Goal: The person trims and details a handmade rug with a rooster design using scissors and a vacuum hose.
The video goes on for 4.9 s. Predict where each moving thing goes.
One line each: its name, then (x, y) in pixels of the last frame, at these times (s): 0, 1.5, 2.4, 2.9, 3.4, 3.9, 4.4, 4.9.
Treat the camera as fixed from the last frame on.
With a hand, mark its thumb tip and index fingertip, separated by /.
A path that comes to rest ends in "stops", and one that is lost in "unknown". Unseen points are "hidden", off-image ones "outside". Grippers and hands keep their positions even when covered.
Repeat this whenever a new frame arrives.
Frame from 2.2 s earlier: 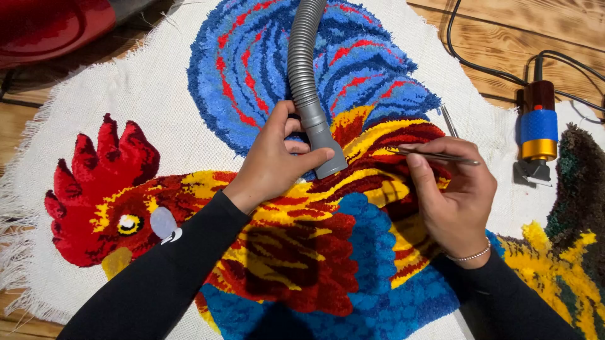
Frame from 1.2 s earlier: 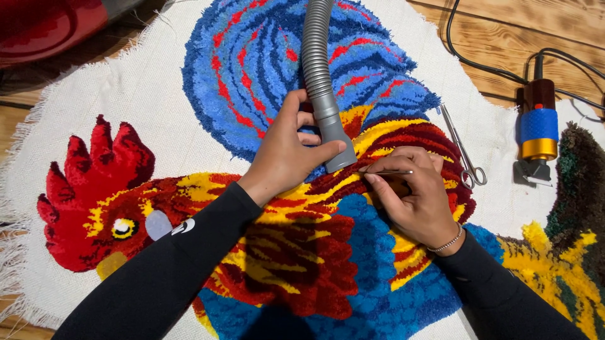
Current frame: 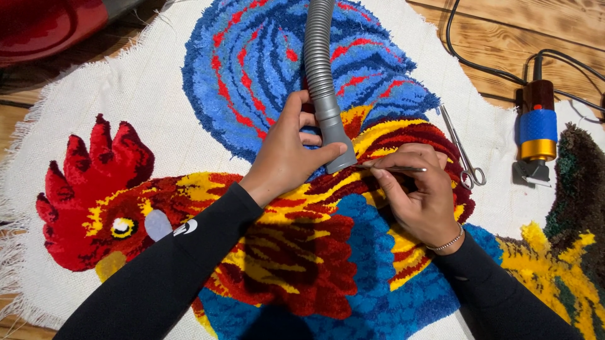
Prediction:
metal tweezers: (393, 168) (393, 168) (403, 167) (389, 171) (396, 168) (391, 170) (386, 179) (388, 180)
right hand: (375, 173)/(380, 165) (375, 174)/(379, 166) (381, 170)/(386, 163) (371, 180)/(373, 170) (377, 174)/(386, 164) (374, 177)/(378, 168) (367, 182)/(367, 174) (373, 184)/(371, 174)

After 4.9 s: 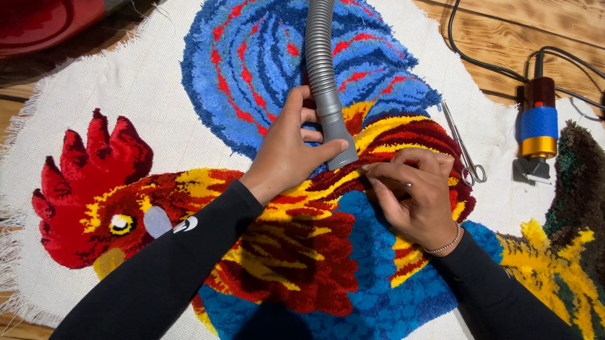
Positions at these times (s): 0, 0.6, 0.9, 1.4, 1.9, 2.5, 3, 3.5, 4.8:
gray ribbed vacuum hose: (321, 81) (324, 83) (306, 83) (300, 78) (272, 87) (324, 93) (368, 80) (347, 57) (380, 74)
metal tweezers: (389, 178) (433, 151) (427, 150) (439, 148) (450, 142) (453, 143) (535, 136) (544, 138) (455, 187)
left hand: (345, 144)/(319, 93) (349, 147)/(327, 102) (337, 148)/(313, 110) (335, 135)/(310, 99) (312, 146)/(289, 107) (335, 178)/(328, 134) (372, 157)/(363, 114) (354, 128)/(343, 83) (403, 190)/(411, 132)
right hand: (374, 181)/(372, 172) (412, 151)/(426, 142) (405, 152)/(419, 142) (419, 147)/(430, 139) (433, 141)/(446, 133) (436, 141)/(450, 133) (520, 133)/(533, 127) (529, 133)/(544, 127) (434, 190)/(443, 182)

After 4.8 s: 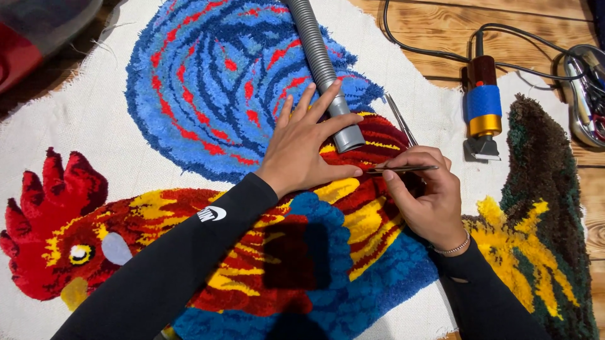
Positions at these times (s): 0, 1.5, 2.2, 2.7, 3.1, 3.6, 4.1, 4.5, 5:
gray ribbed vacuum hose: (321, 69) (326, 72) (325, 71) (325, 72) (326, 72) (326, 72) (324, 64) (323, 61) (319, 57)
metal tweezers: (403, 169) (397, 178) (400, 182) (386, 183) (389, 182) (387, 180) (429, 160) (436, 157) (465, 155)
left hand: (359, 178)/(360, 122) (361, 173)/(362, 123) (360, 174)/(361, 123) (361, 172)/(362, 123) (360, 173)/(361, 124) (361, 172)/(363, 122) (355, 130)/(351, 112) (345, 122)/(344, 98) (351, 124)/(335, 103)
right hand: (385, 174)/(392, 166) (378, 184)/(383, 174) (384, 184)/(385, 176) (371, 190)/(372, 179) (372, 188)/(375, 176) (374, 187)/(376, 176) (410, 160)/(419, 152) (418, 158)/(426, 147) (448, 155)/(459, 147)

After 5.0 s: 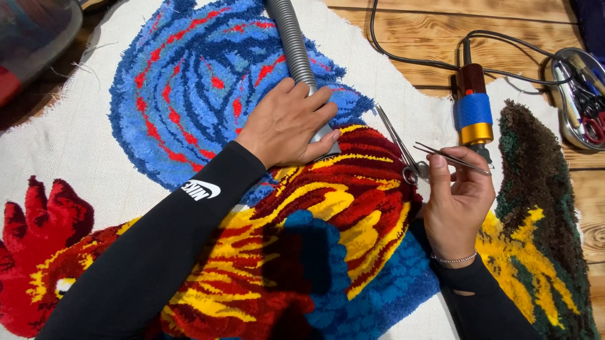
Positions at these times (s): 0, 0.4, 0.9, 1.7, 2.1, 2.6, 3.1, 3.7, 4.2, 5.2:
gray ribbed vacuum hose: (300, 68) (317, 69) (304, 70) stops
metal tweezers: (452, 159) (420, 169) (393, 174) (387, 178) (386, 179) (392, 179) (395, 177) (392, 178) (387, 178) (421, 165)
left hand: (337, 133)/(319, 113) (370, 137)/(348, 103) (352, 152)/(343, 91) (351, 175)/(338, 93) (349, 176)/(338, 93) (348, 177)/(339, 95) (349, 177)/(339, 95) (348, 176)/(338, 94) (347, 177)/(337, 94) (355, 179)/(337, 93)
right hand: (435, 159)/(445, 150) (400, 174)/(409, 161) (378, 183)/(383, 171) (374, 185)/(378, 175) (372, 186)/(374, 177) (377, 184)/(382, 174) (378, 181)/(383, 171) (377, 183)/(382, 175) (372, 184)/(376, 175) (405, 168)/(414, 158)

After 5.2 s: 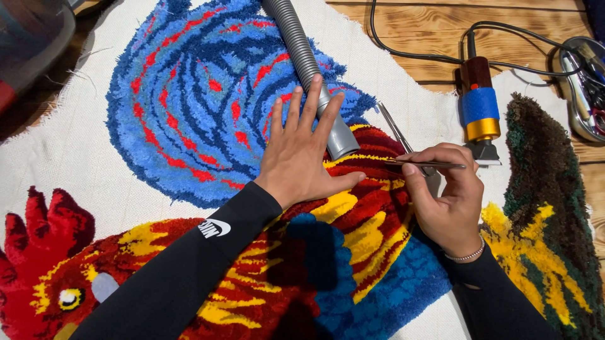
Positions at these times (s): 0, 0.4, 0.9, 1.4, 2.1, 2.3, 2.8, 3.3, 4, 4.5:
gray ribbed vacuum hose: (307, 70) (307, 68) (308, 69) (325, 69) (344, 77) stops
metal tweezers: (425, 163) (462, 147) (465, 146) (490, 150) (434, 183) (432, 185) (427, 186) (427, 186) (429, 185) (443, 180)
left hand: (358, 179)/(337, 92) (366, 183)/(337, 90) (357, 172)/(338, 92) (377, 150)/(364, 104) (393, 177)/(385, 115) (399, 179)/(387, 116) (395, 176)/(386, 114) stops
right hand: (408, 167)/(418, 157) (442, 148)/(457, 139) (444, 147)/(460, 135) (468, 154)/(482, 141) (419, 192)/(424, 181) (416, 194)/(421, 183) (410, 195)/(410, 184) (410, 195)/(411, 184) (413, 194)/(416, 183) (421, 187)/(427, 177)

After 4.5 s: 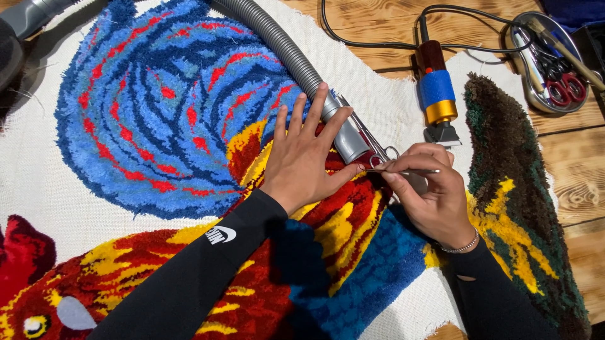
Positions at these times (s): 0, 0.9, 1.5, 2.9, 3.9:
metal tweezers: (404, 170) (391, 175) (396, 174) (403, 168) (410, 164)

